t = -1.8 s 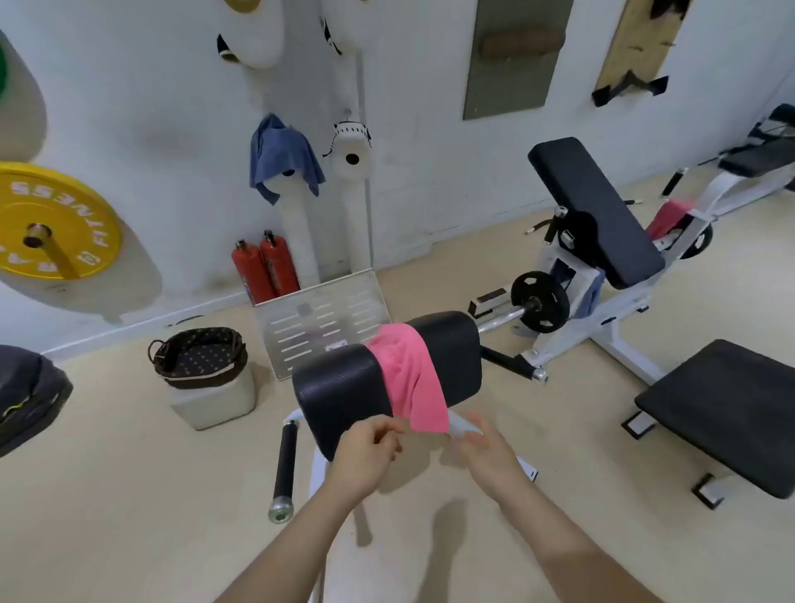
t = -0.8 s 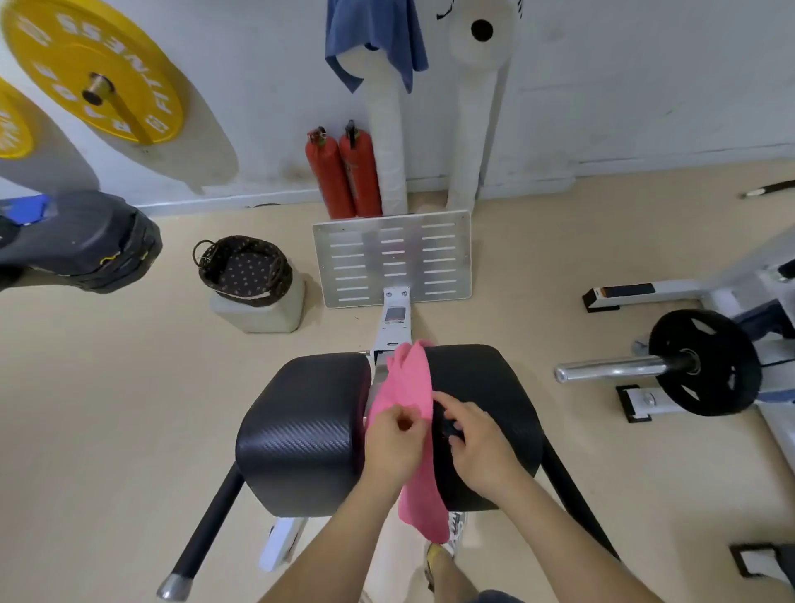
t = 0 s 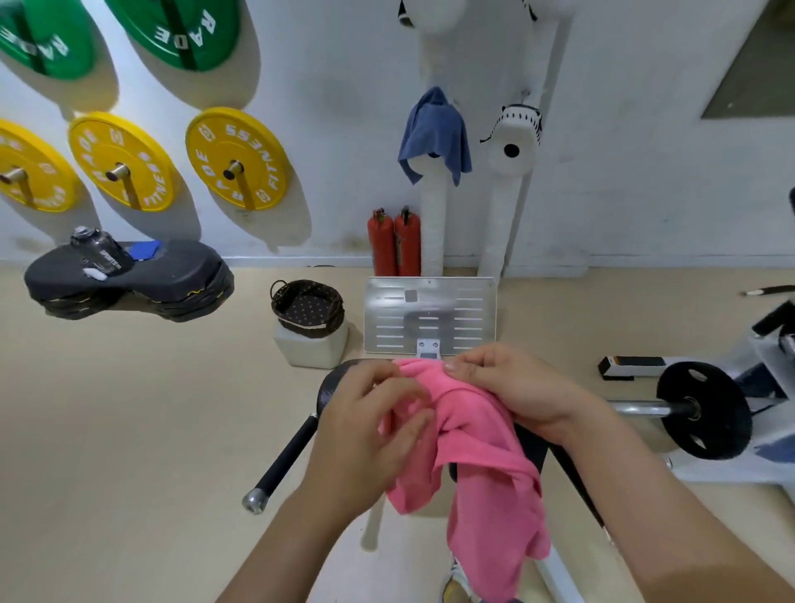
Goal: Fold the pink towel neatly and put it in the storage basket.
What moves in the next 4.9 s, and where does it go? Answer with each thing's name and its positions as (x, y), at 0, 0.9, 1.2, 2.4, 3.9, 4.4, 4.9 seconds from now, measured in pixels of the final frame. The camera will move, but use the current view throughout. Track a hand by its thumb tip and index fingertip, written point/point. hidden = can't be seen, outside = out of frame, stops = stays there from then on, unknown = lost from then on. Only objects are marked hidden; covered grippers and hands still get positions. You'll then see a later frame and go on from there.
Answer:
pink towel: (475, 458) (520, 529) (519, 435) (405, 349) (430, 368) (462, 341) (494, 375)
left hand: (426, 407)/(424, 394) (521, 457)/(498, 453) (392, 462)/(392, 458) (319, 382)/(321, 370) (489, 404)/(501, 379) (519, 361)/(519, 362) (542, 336)/(544, 320)
right hand: (439, 368)/(433, 389) (568, 414)/(549, 424) (573, 356)/(558, 360) (364, 358)/(363, 352) (533, 413)/(528, 381) (512, 403)/(523, 378) (573, 393)/(568, 391)

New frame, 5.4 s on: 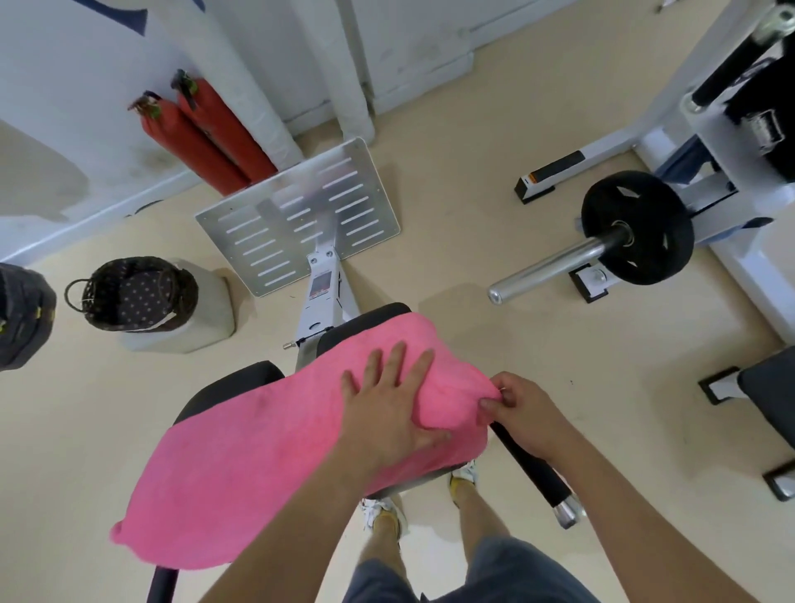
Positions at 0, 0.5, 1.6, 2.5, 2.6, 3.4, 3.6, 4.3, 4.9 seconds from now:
pink towel: (304, 441) (311, 455) (203, 554) (204, 506) (216, 503) (143, 525) (203, 513) (197, 500) (105, 553)
left hand: (453, 429)/(427, 346) (538, 472)/(503, 459) outside (76, 565)/(91, 535) (89, 508)/(108, 480) (68, 565)/(76, 575) (124, 558)/(131, 564) (129, 471)/(147, 470) (49, 508)/(39, 506)
right hand: (481, 403)/(485, 403) (500, 407)/(499, 400) (350, 389)/(337, 389) (168, 421)/(168, 427) (180, 427)/(180, 432) (73, 458)/(83, 453) (137, 466)/(151, 454) (126, 457)/(121, 462) (31, 498)/(28, 506)

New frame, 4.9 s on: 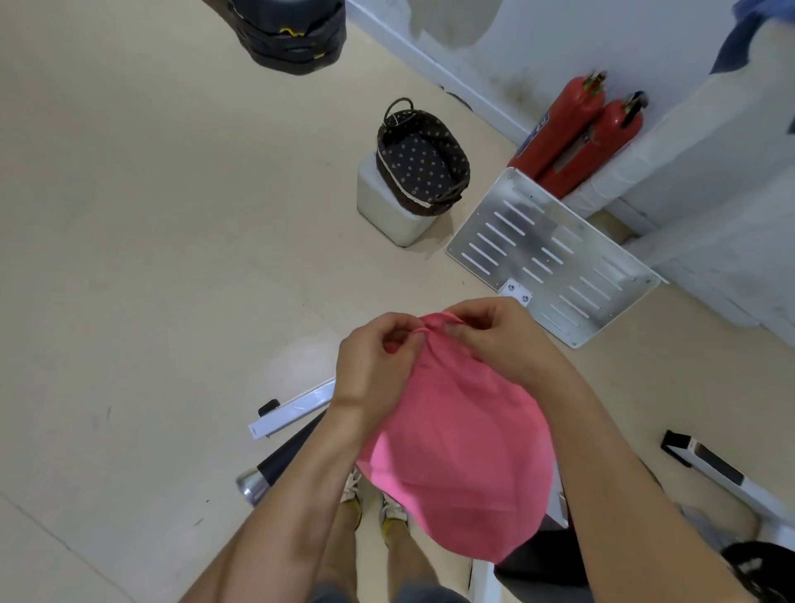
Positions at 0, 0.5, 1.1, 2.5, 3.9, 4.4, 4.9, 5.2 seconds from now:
pink towel: (457, 445) (492, 482) (533, 528) (664, 440) (504, 435) (495, 471) (483, 478) (500, 498)
left hand: (422, 335)/(430, 331) (470, 366)/(474, 358) (513, 404)/(514, 375) (589, 182)/(616, 188) (373, 412)/(386, 406) (359, 483)/(394, 476) (380, 560)/(396, 569) (565, 416)/(571, 423)
right hand: (442, 324)/(429, 324) (474, 357)/(460, 357) (520, 403)/(516, 406) outside (584, 543)/(580, 529) (584, 579)/(608, 563) outside/(581, 587) outside/(587, 576)

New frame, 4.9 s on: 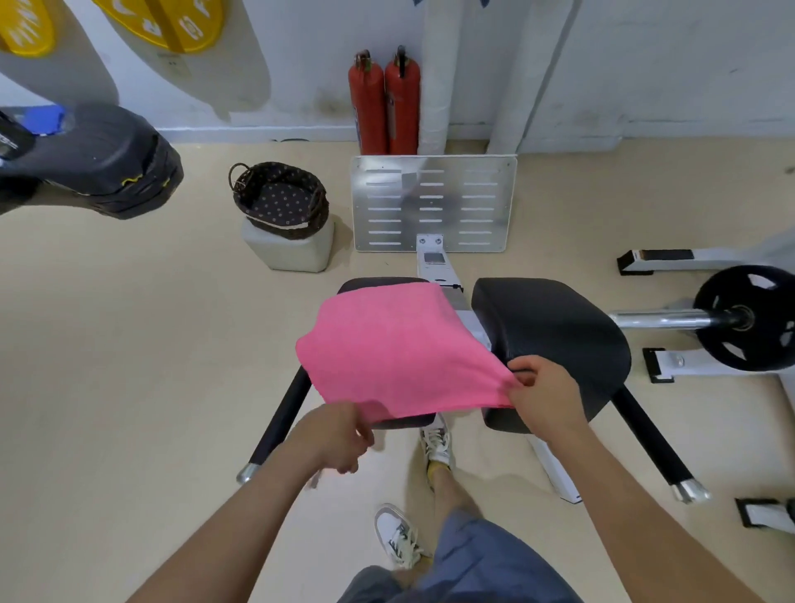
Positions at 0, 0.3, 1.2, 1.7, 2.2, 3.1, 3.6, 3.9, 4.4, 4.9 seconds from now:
pink towel: (397, 352) (419, 357) (429, 321) (461, 227) (485, 298) (492, 320) (496, 332) (493, 338) (504, 304) (548, 180)
left hand: (350, 447)/(371, 448) (433, 277)/(447, 280) (422, 256)/(411, 254) (374, 174)/(376, 164) (372, 327)/(387, 311) (406, 277)/(414, 282) (567, 308)/(573, 297) (558, 315)/(556, 308) (570, 276)/(579, 273) (555, 133)/(570, 104)
right hand: (515, 389)/(505, 372) (516, 383)/(500, 361) (544, 319)/(524, 299) (559, 199)/(540, 185) (584, 325)/(574, 317) (590, 298)/(584, 294) (573, 300)/(573, 312) (559, 295)/(549, 292) (564, 269)/(569, 248) (546, 134)/(552, 107)

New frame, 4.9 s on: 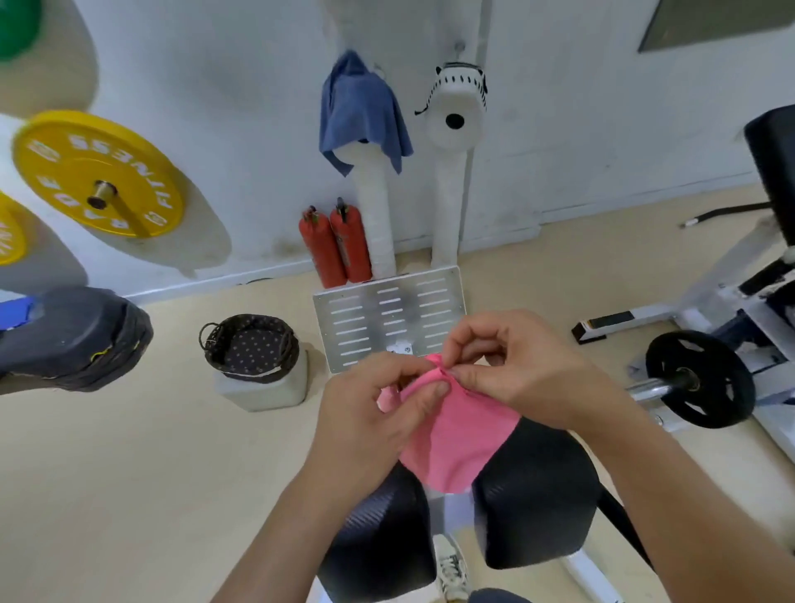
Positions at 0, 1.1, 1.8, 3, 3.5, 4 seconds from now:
pink towel: (453, 425) (309, 446) (335, 421) (357, 525) (358, 526) (357, 543)
left hand: (451, 385)/(454, 371) (223, 381)/(205, 336) (258, 373)/(285, 360) outside outside/(372, 567) outside
right hand: (447, 377)/(442, 372) (355, 401)/(358, 392) (383, 348)/(362, 355) (408, 563)/(392, 538) (398, 583)/(409, 542) (385, 554)/(367, 517)

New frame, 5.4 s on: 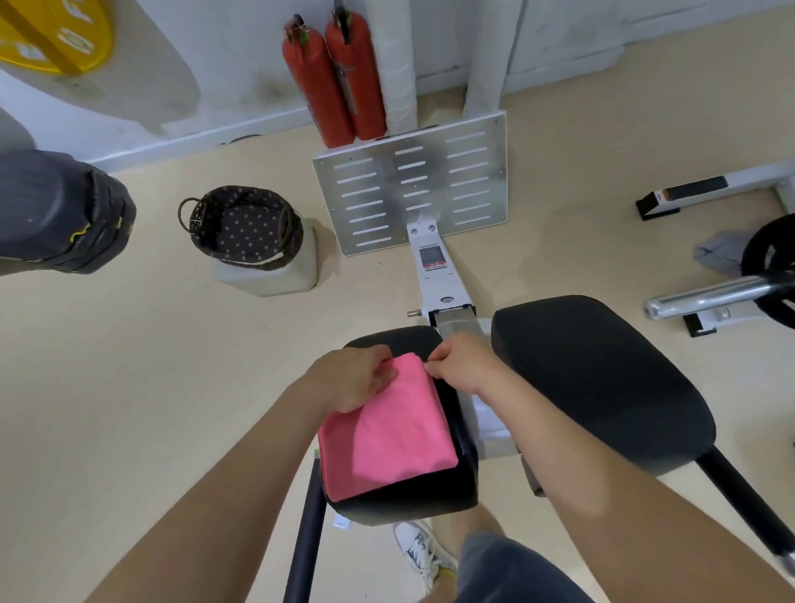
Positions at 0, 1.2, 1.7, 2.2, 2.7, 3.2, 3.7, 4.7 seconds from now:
pink towel: (388, 429) (392, 429) (361, 372) (396, 416) (379, 431) (379, 448) (383, 440) (385, 418)
left hand: (394, 368)/(385, 369) (352, 390)/(352, 381) (325, 367)/(306, 352) (376, 488)/(389, 419) (363, 486)/(372, 485) (392, 500)/(383, 485) (353, 465)/(357, 440) (362, 450)/(356, 408)
right hand: (425, 365)/(435, 372) (419, 373)/(419, 368) (402, 343)/(383, 334) (455, 480)/(433, 461) (396, 468)/(389, 430) (404, 501)/(396, 472) (413, 434)/(403, 416) (402, 441)/(402, 403)

